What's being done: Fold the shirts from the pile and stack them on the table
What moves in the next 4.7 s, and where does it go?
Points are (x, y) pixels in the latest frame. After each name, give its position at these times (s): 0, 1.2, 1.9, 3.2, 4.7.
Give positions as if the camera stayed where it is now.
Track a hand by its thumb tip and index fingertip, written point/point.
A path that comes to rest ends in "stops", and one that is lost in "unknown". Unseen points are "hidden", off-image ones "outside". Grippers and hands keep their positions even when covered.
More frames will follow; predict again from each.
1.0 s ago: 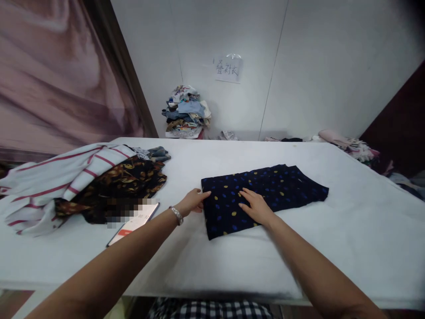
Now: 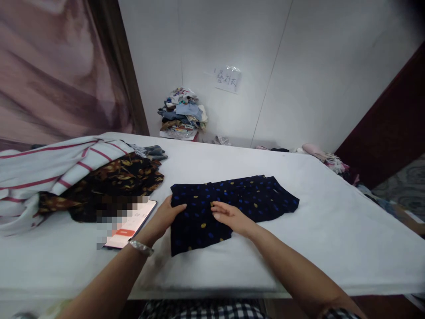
navy polka-dot garment: (229, 206) (251, 196) (251, 201) (232, 208) (233, 201)
left hand: (189, 203)/(184, 196) (242, 218)/(249, 214) (247, 180)/(242, 173) (210, 224)/(209, 219) (226, 214)/(230, 211)
right hand: (214, 216)/(211, 203) (267, 208)/(264, 199) (275, 209)/(273, 214) (262, 235)/(253, 232) (252, 232)/(248, 228)

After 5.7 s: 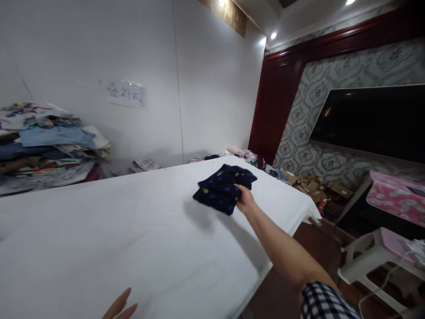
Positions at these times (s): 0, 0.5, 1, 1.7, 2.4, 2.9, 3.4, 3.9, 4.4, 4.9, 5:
navy polka-dot garment: (223, 187) (238, 188) (248, 189) stops
white shirt with red stripes: hidden hidden hidden hidden hidden outside (126, 252) (131, 248) (143, 253) (142, 248) (130, 247)

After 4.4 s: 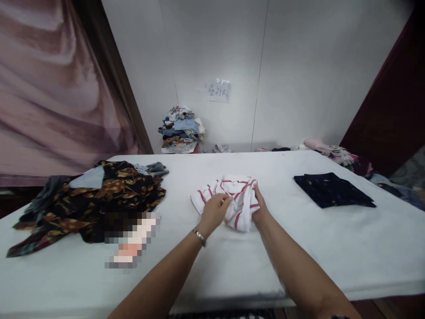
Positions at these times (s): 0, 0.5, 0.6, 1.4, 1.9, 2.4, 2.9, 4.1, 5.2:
white shirt with red stripes: (229, 201) (228, 197) (222, 194) (215, 207) (217, 220) (199, 178) (201, 161) (230, 195) (230, 211)
left hand: (232, 200)/(231, 203) (214, 183)/(213, 186) (208, 178)/(208, 179) (193, 195)/(192, 196) (191, 231)/(195, 214) (156, 138)/(156, 131) unknown
right hand: (251, 185)/(240, 186) (257, 182)/(248, 185) (262, 181)/(253, 181) (252, 190)/(253, 186) (254, 217)/(252, 208) (258, 168)/(258, 171) (288, 122)/(285, 127) (263, 208)/(258, 208) (280, 183)/(286, 177)

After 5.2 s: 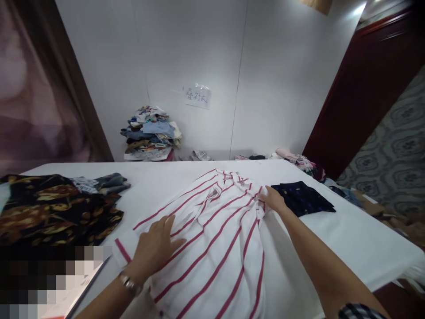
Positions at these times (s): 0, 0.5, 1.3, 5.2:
white shirt with red stripes: (209, 235) (208, 236) (203, 215) (189, 233)
right hand: (260, 194)/(265, 187) (249, 188)/(248, 184) (259, 196)/(257, 193) (259, 201)/(262, 208)

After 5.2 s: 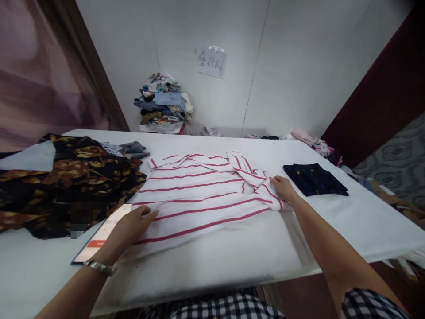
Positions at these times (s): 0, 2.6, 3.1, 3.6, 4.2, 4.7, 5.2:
left hand: (156, 210)/(151, 216) (153, 204)/(152, 207) unknown
right hand: (269, 177)/(271, 184) (287, 197)/(287, 194) (304, 210)/(298, 206) (260, 168)/(260, 164) (229, 226)/(214, 218) (226, 245)/(223, 238) (267, 234)/(257, 222)

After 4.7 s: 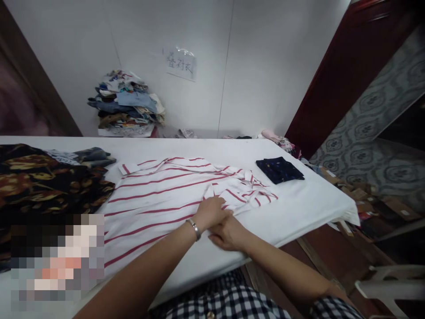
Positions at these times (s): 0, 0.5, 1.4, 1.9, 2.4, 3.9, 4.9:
white shirt with red stripes: (176, 197) (185, 197) (189, 199) (186, 196) (185, 200) (191, 201) (190, 196)
right hand: (210, 238)/(207, 232) (246, 220)/(236, 211) (259, 197)/(257, 196) (260, 192)/(257, 188) (267, 198)/(263, 195) (248, 167)/(247, 168) (227, 164)/(224, 158)

